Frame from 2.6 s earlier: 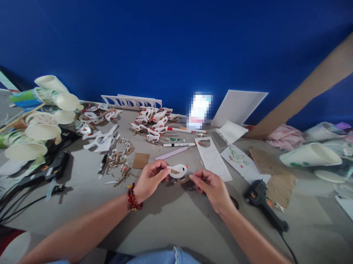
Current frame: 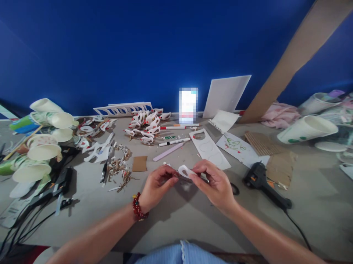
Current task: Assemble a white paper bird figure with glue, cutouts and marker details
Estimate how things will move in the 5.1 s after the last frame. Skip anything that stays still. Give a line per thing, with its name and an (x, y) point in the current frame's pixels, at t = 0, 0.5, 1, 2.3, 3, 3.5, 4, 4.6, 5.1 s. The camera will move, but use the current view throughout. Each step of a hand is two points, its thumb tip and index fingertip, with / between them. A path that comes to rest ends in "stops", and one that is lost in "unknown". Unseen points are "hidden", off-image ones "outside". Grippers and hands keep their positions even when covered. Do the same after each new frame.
white paper bird figure: (185, 173) (183, 175) (183, 175) (185, 172) (184, 173) (184, 173) (185, 171) (178, 176) (178, 177)
left hand: (178, 178)/(177, 176) (177, 178)/(176, 177) (176, 177)/(176, 178) (179, 180)/(179, 181) (181, 181)/(178, 185) (180, 180)/(178, 184) (179, 178)/(177, 180) (174, 173)/(173, 173) (173, 172)/(172, 173)
right hand: (192, 175)/(195, 177) (191, 177)/(193, 179) (191, 178)/(193, 179) (192, 174)/(194, 175) (190, 176)/(192, 176) (189, 177)/(191, 176) (189, 173)/(191, 172) (187, 173)/(183, 169) (187, 175)/(183, 170)

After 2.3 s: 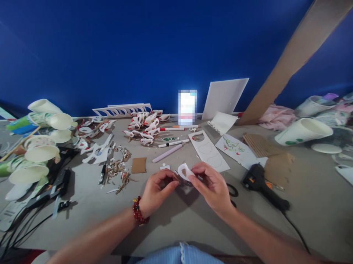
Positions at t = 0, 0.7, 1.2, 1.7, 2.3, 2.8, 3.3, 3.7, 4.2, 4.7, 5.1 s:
white paper bird figure: (185, 174) (184, 175) (183, 174) (184, 172) (178, 177) (178, 178) (183, 198) (181, 183) (178, 187) (175, 180) (176, 185)
left hand: (178, 182)/(178, 182) (180, 182)/(178, 186) (180, 181)/(177, 186) (179, 179)/(176, 182) (173, 174)/(172, 174) (173, 174)/(171, 175) (180, 186)/(181, 185) (166, 168)/(174, 173) (178, 186)/(175, 186) (173, 177)/(168, 178) (173, 180)/(170, 180)
right hand: (191, 176)/(193, 177) (189, 178)/(191, 178) (189, 179)/(190, 178) (188, 175)/(190, 173) (187, 174)/(182, 171) (186, 176)/(183, 171) (186, 192)/(181, 188) (187, 183)/(188, 183) (185, 185)/(183, 188) (192, 170)/(190, 172) (173, 147)/(171, 148)

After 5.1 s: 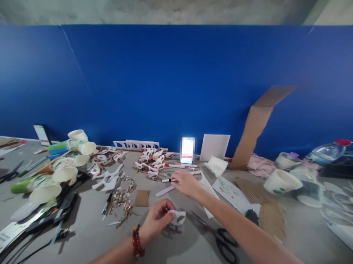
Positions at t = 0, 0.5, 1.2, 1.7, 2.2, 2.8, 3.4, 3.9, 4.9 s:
white paper bird figure: (178, 218) (173, 207) (178, 211) (169, 206) (173, 208) (173, 213) stops
white acrylic marker: (173, 180) (180, 182) (180, 190) (200, 187) (208, 210) (199, 230) stops
white marker cap: (165, 180) hidden hidden (180, 189) stops
left hand: (176, 211)/(172, 214) (171, 204)/(169, 206) (174, 208)/(173, 209) (169, 202)/(164, 205) (173, 204)/(168, 207) (173, 209)/(168, 213) stops
right hand: (175, 182)/(173, 182) (178, 181)/(178, 182) (183, 191)/(185, 192) (202, 189)/(195, 184) (196, 210)/(192, 211) (187, 225)/(183, 222) stops

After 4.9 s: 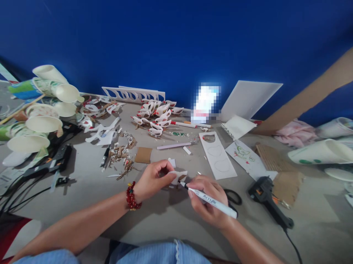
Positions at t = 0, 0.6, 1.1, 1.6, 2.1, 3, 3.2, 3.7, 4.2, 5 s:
white acrylic marker: (208, 199) (209, 199) (210, 199) (211, 199) (210, 199) (212, 197) (213, 196) (214, 195) (215, 194) (217, 194)
right hand: (192, 191)/(189, 190) (192, 191)/(190, 190) (193, 189)/(190, 188) (194, 189)/(190, 187) (194, 189)/(190, 188) (196, 187)/(192, 185) (196, 186)/(193, 184) (197, 184)/(195, 183) (198, 184)/(196, 184) (201, 184)/(198, 183)

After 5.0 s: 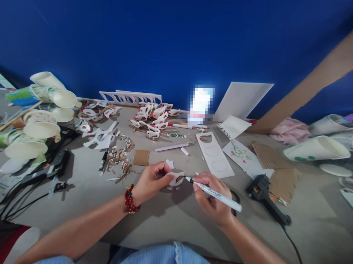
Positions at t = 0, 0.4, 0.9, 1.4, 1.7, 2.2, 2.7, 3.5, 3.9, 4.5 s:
white acrylic marker: (213, 194) (215, 194) (210, 200) (207, 200) (205, 201) (207, 199) (206, 200) (211, 197) (213, 193) (212, 196)
right hand: (197, 184)/(195, 184) (198, 184)/(195, 183) (195, 191)/(192, 190) (191, 191)/(188, 191) (189, 192)/(186, 192) (191, 191)/(188, 190) (191, 190)/(188, 190) (195, 187)/(192, 186) stops

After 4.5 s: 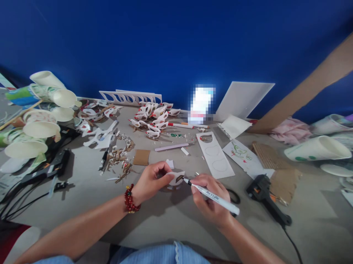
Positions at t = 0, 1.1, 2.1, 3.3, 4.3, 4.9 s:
white acrylic marker: (212, 196) (207, 199) (206, 200) (206, 199) (207, 200) (210, 199)
right hand: (196, 187)/(193, 186) (192, 189)/(188, 188) (190, 190)/(188, 190) (190, 190)/(188, 189) (191, 189)/(188, 188) (194, 188)/(190, 187)

